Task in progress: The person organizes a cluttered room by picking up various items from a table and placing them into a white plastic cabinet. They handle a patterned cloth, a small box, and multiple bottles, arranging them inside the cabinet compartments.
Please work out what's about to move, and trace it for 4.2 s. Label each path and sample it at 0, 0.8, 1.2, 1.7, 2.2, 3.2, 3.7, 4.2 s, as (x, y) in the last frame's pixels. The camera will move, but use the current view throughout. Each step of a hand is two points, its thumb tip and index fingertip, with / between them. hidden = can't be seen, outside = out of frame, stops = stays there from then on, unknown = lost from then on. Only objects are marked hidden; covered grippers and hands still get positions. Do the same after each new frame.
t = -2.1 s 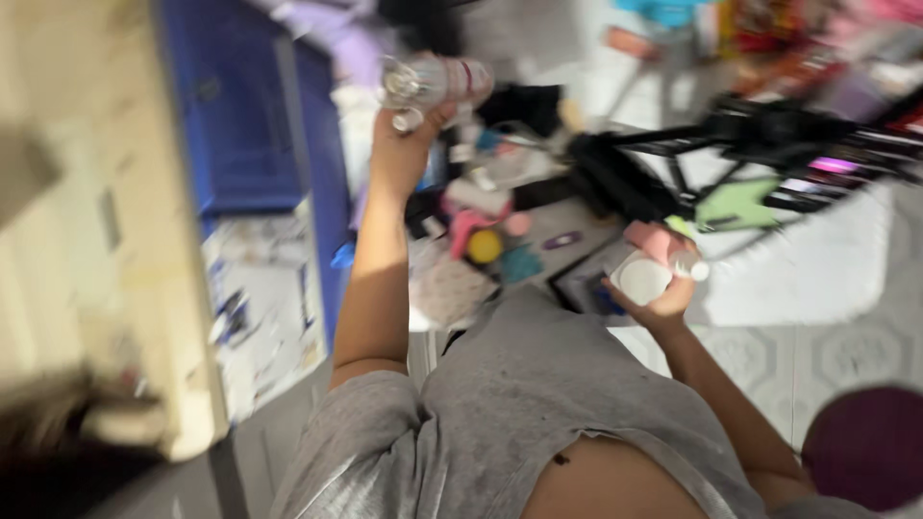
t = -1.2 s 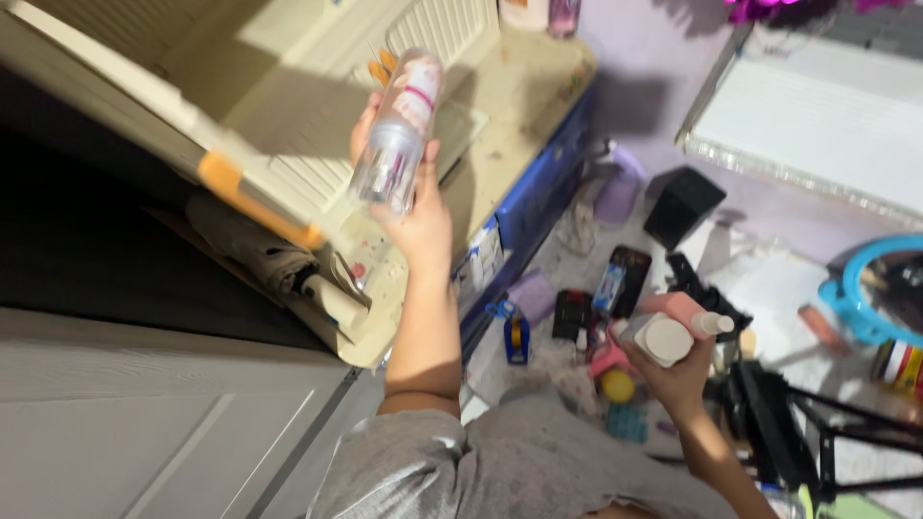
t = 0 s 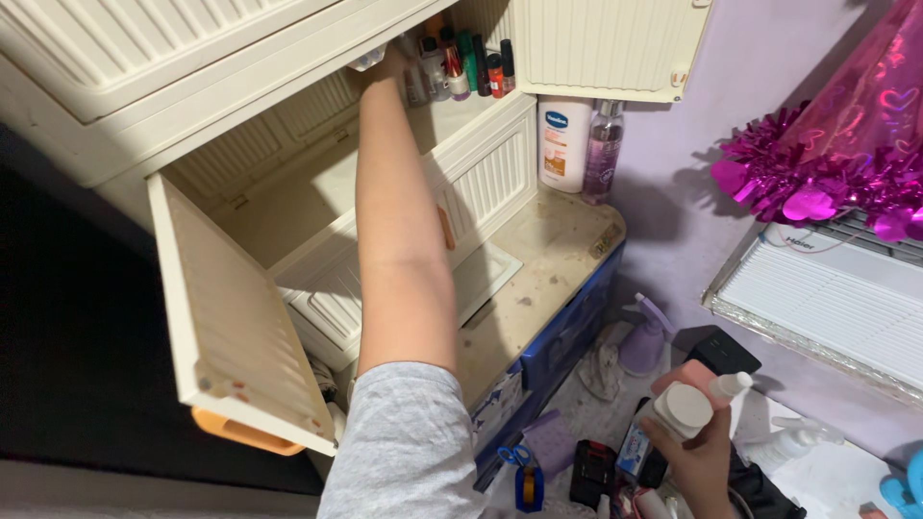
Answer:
white powder bottle: (678, 412) (626, 253) (569, 195) (406, 111) (378, 103) (435, 84) (437, 89) hidden
pink bottle with white spray top: (697, 381) (604, 236) (515, 225) hidden hidden (343, 112) stops
left hand: (405, 51)/(374, 10) (533, 154)/(529, 131) (589, 164)/(585, 179) (419, 91)/(410, 78) (376, 94)/(330, 62) (429, 77)/(414, 58) (419, 81)/(419, 83) (696, 332)/(696, 311)
right hand: (647, 424)/(691, 390) (637, 250)/(607, 232) (625, 160)/(545, 185) (662, 257)/(610, 268) (652, 292)/(614, 299) (644, 331)/(615, 333) (658, 353)/(631, 354) (750, 402)/(730, 390)

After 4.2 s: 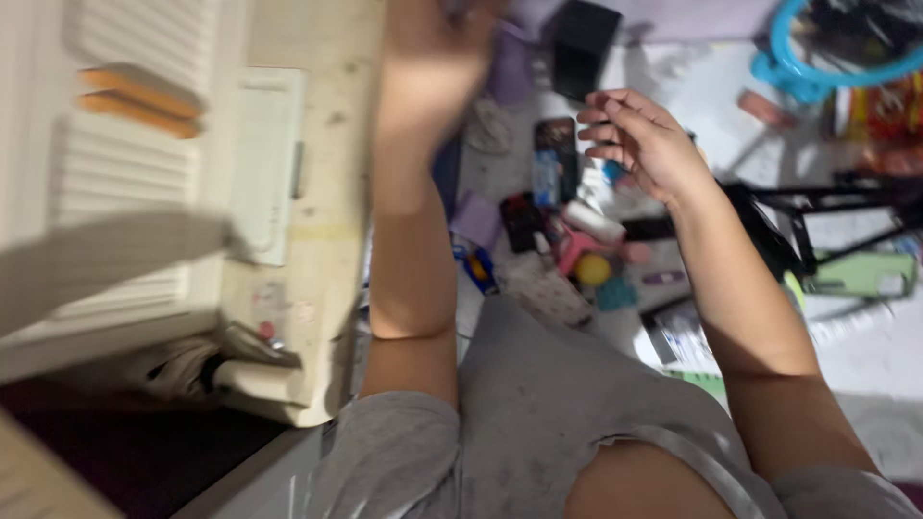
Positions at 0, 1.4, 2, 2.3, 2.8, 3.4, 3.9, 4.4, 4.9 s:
small white carton: (594, 185) (693, 181) (558, 175) (551, 151) (142, 213) outside outside hidden hidden
cream cabinet door with orange handle: outside outside outside outside outside outside (13, 161) outside outside
left hand: (535, 64)/(526, 36) (635, 181)/(640, 143) (565, 166)/(558, 144) (566, 163)/(538, 121) (204, 180)/(0, 241) outside outside outside (658, 186)/(668, 171)
right hand: (616, 112)/(597, 110) (666, 203)/(670, 186) (658, 242)/(650, 197) (655, 230)/(654, 183) (544, 194)/(549, 101) (404, 150)/(356, 72) (447, 148)/(415, 87) (493, 152)/(476, 99) (709, 214)/(717, 189)

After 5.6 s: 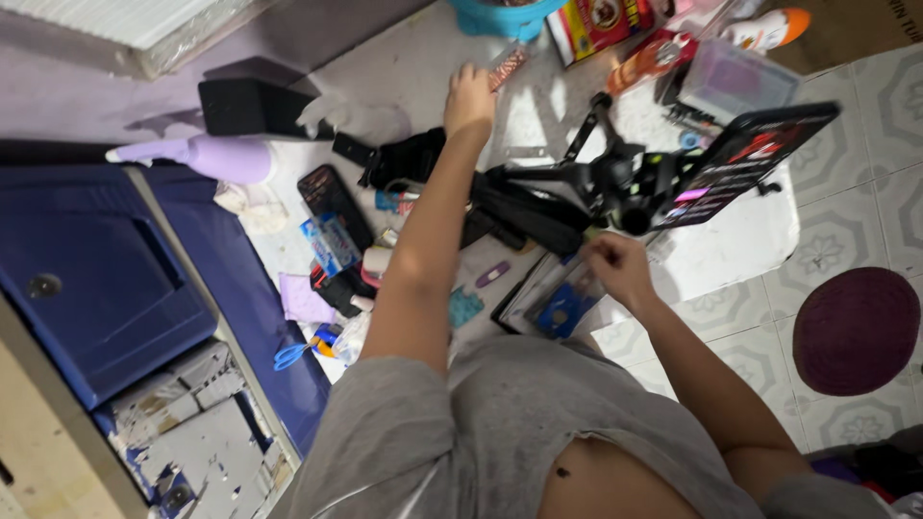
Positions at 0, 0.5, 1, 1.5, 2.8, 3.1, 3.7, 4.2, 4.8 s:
orange perfume bottle: (652, 61) (651, 79) (595, 76) outside hidden hidden hidden hidden hidden
slim pink patterned box: (506, 66) (576, 92) (432, 176) (14, 420) hidden hidden hidden hidden hidden
red Fuji bottle: hidden hidden (663, 71) hidden outside outside outside outside outside
clear plastic case: (737, 84) (756, 96) (745, 106) hidden hidden hidden hidden hidden hidden
left hand: (492, 88)/(489, 75) (581, 111)/(587, 79) (589, 104)/(578, 64) (104, 297)/outside unknown
right hand: (587, 251)/(591, 253) (646, 114)/(683, 68) (660, 89)/(684, 67) unknown

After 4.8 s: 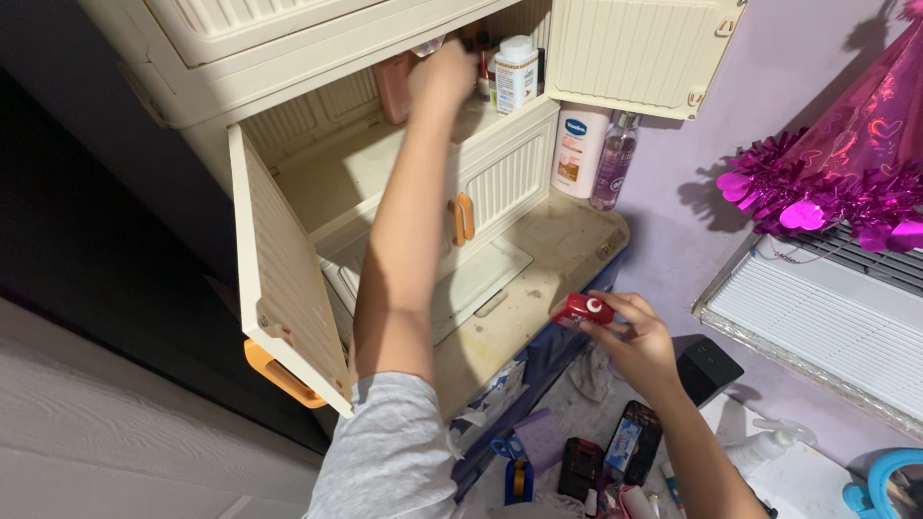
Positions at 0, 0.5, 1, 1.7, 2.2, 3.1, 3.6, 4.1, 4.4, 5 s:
slim pink patterned box: hidden hidden (465, 98) (447, 141) (444, 129) hidden hidden hidden hidden (490, 103)
red Fuji bottle: (584, 310) (563, 308) (588, 255) (525, 130) (474, 87) (424, 94) (435, 82) (434, 80) (437, 70) (432, 86)
left hand: (474, 60)/(459, 57) (466, 49)/(450, 49) (467, 88)/(460, 81) (521, 113)/(526, 110) (472, 73)/(460, 67) (415, 86)/(408, 68) (431, 77)/(407, 66) (411, 65)/(405, 64) (418, 56)/(414, 62) (483, 87)/(479, 69)
right hand: (586, 325)/(588, 296) (567, 322)/(570, 295) (598, 270)/(605, 242) (561, 135)/(593, 96) (556, 212)/(556, 190) (569, 250)/(567, 234) (560, 259)/(557, 245) (556, 267)/(552, 256) stops

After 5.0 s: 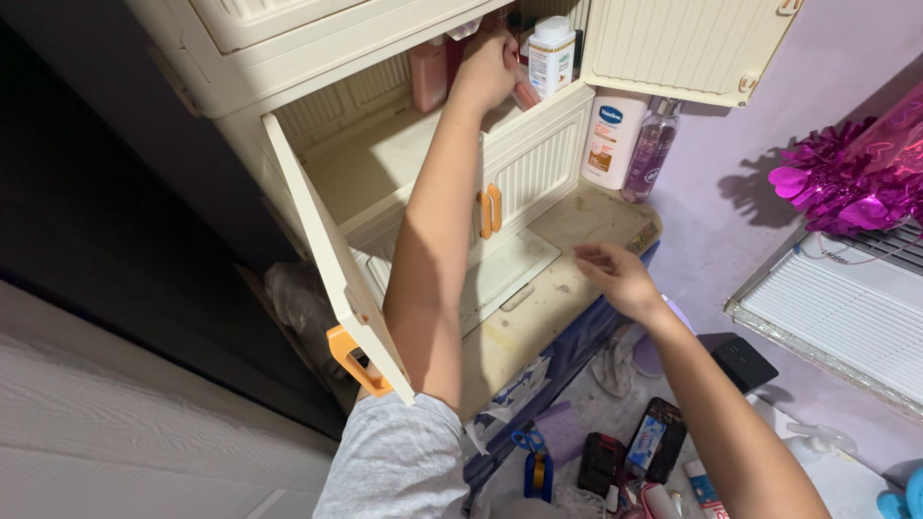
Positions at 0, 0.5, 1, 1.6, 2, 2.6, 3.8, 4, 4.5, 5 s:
slim pink patterned box: (522, 87) (517, 54) stops
blue toothpaste box: (645, 444) (645, 444) (645, 444) (645, 444) (645, 444) (645, 444) (645, 444) (666, 431) (724, 396) (732, 388)
left hand: (514, 69)/(510, 49) (512, 23)/(510, 32) (505, 100)/(522, 87) (509, 84)/(510, 67) (514, 96)/(510, 72) (516, 98)/(507, 68) (739, 360)/(740, 350) (740, 452)/(744, 435) (708, 404)/(705, 377) (690, 422)/(695, 417)
right hand: (583, 265)/(578, 252) (583, 270)/(578, 257) (581, 272)/(577, 260) (579, 274)/(576, 263) (580, 275)/(577, 263) (582, 275)/(580, 264) (726, 388)/(722, 381) outside outside (773, 483)/(761, 472)

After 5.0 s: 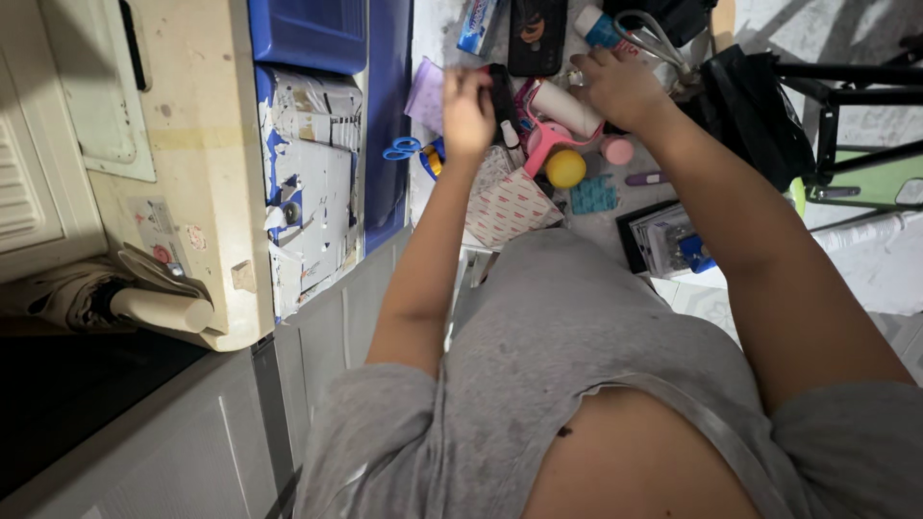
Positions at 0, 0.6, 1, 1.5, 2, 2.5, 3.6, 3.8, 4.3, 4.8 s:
small bottle with gold cap: (575, 78) (635, 39) (584, 102) (499, 101) (331, 75) outside hidden hidden hidden hidden
small nail polish bottle with white cap: (511, 137) (520, 147) (515, 140) (504, 101) (369, 49) outside outside outside hidden hidden
left hand: (486, 93)/(487, 83) (504, 144)/(508, 134) (503, 132)/(506, 124) (466, 79)/(469, 60) (294, 95)/(270, 63) unknown
right hand: (588, 99)/(577, 94) (628, 72)/(629, 61) (587, 104)/(574, 102) (502, 126)/(473, 113) (400, 128)/(374, 62) (391, 88)/(366, 44) (412, 61)/(397, 48) (413, 64)/(397, 49) (421, 68)/(407, 53) (407, 86)/(397, 73)

